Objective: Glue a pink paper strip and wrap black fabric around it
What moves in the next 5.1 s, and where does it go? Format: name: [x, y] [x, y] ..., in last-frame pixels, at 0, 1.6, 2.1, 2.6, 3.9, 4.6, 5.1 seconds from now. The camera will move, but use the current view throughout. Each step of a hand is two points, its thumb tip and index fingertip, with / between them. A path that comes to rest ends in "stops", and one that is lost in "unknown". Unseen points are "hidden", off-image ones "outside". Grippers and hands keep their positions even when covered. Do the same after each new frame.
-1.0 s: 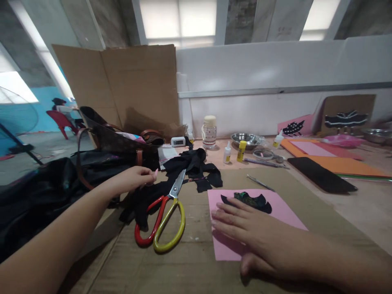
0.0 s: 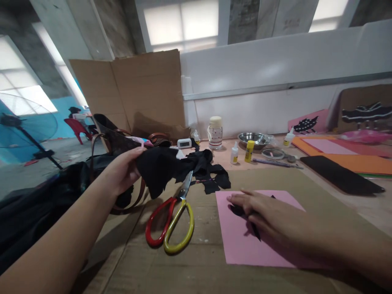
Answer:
small pink paper strip: [143, 145] [175, 167] [177, 171] [191, 180] [218, 214] [207, 189] [221, 212]
black fabric piece with colorful print: [157, 167] [188, 196] [191, 198] [203, 208] [277, 248] [246, 233] [248, 241]
pink sheet with black fabric design: [269, 229] [269, 229] [277, 219] [283, 199] stops
metal tweezers: hidden [294, 195] [294, 195] [294, 195] [294, 195] [279, 176] hidden
left hand: [150, 151]/[152, 155] [179, 175]/[175, 180] [183, 177]/[178, 183] [195, 188]/[185, 194] [232, 232]/[217, 234] [218, 200]/[203, 201] [223, 223]/[215, 228]

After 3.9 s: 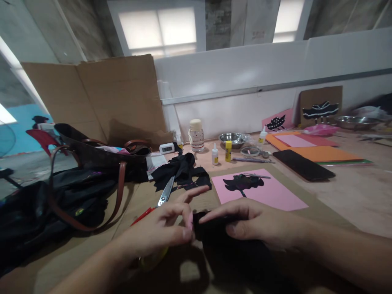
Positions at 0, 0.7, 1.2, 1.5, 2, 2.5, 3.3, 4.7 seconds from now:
small pink paper strip: [190, 220] [181, 195] [194, 217] [191, 220] [174, 229] [170, 205] [187, 200] hidden
black fabric piece with colorful print: [233, 249] [210, 237] [213, 245] [210, 238] [201, 268] [215, 272] [246, 269] [260, 269]
left hand: [202, 237]/[189, 242] [191, 205]/[178, 208] [195, 229]/[188, 235] [188, 228]/[187, 234] [174, 233]/[176, 241] [169, 209]/[167, 214] [192, 202]/[192, 213] [194, 219]/[193, 223]
right hand: [223, 239]/[199, 224] [262, 172]/[259, 174] [236, 169]/[229, 160] [218, 216]/[211, 220] outside [212, 226]/[197, 223] [203, 212]/[196, 204] [215, 205]/[204, 202]

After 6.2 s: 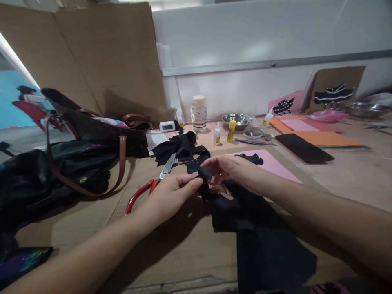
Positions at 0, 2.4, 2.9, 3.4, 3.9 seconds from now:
black fabric piece with colorful print: [254, 229] [223, 199] [225, 204] [220, 203] [235, 221]
scissors with red and yellow handles: [153, 186] [153, 188] [157, 210] [189, 222] outside
left hand: [205, 181]/[205, 194] [165, 150]/[176, 148] [155, 144]/[170, 141] [153, 142]/[169, 141] [161, 149]/[172, 141]
right hand: [214, 160]/[202, 169] [119, 224]/[130, 211] [154, 227]/[158, 206] [173, 261]/[165, 227] outside

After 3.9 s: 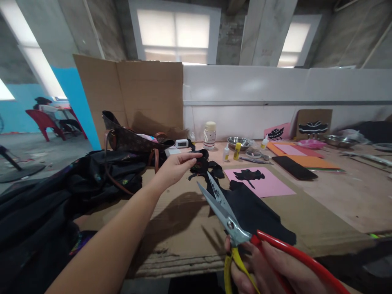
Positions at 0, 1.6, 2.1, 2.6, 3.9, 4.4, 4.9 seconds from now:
black fabric piece with colorful print: [251, 212] [189, 168] stops
scissors with red and yellow handles: [248, 243] [294, 218] hidden hidden [168, 211] stops
left hand: [200, 160]/[203, 155] [185, 154]/[189, 151] [178, 151]/[180, 149] [171, 147]/[173, 145] [185, 155]/[188, 152] [185, 173]/[187, 172] unknown
right hand: [256, 234]/[231, 254] [286, 231]/[261, 215] unknown

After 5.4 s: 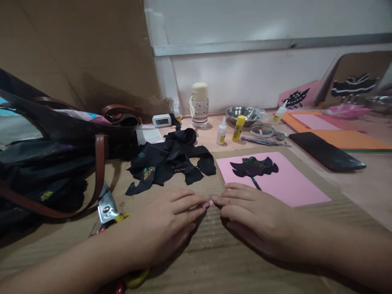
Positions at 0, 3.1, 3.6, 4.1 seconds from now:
small pink paper strip: [211, 203] [205, 234] [197, 235] [205, 239]
left hand: [195, 221]/[210, 211] [201, 230]/[213, 218] [202, 226]/[213, 223] [194, 230]/[212, 221]

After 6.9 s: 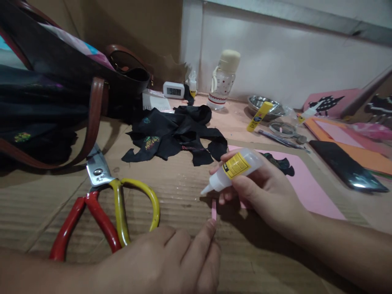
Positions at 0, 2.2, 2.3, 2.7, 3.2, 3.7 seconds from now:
clear glue bottle with yellow label: [234, 170] [272, 225] [272, 233] [270, 255] [267, 258] [278, 253]
left hand: [195, 261]/[213, 246] [197, 276]/[214, 244] [197, 275]/[215, 243] [200, 261]/[215, 235] [200, 258]/[216, 237] [199, 262]/[215, 238]
right hand: [227, 175]/[226, 163] [236, 214]/[233, 202] unknown

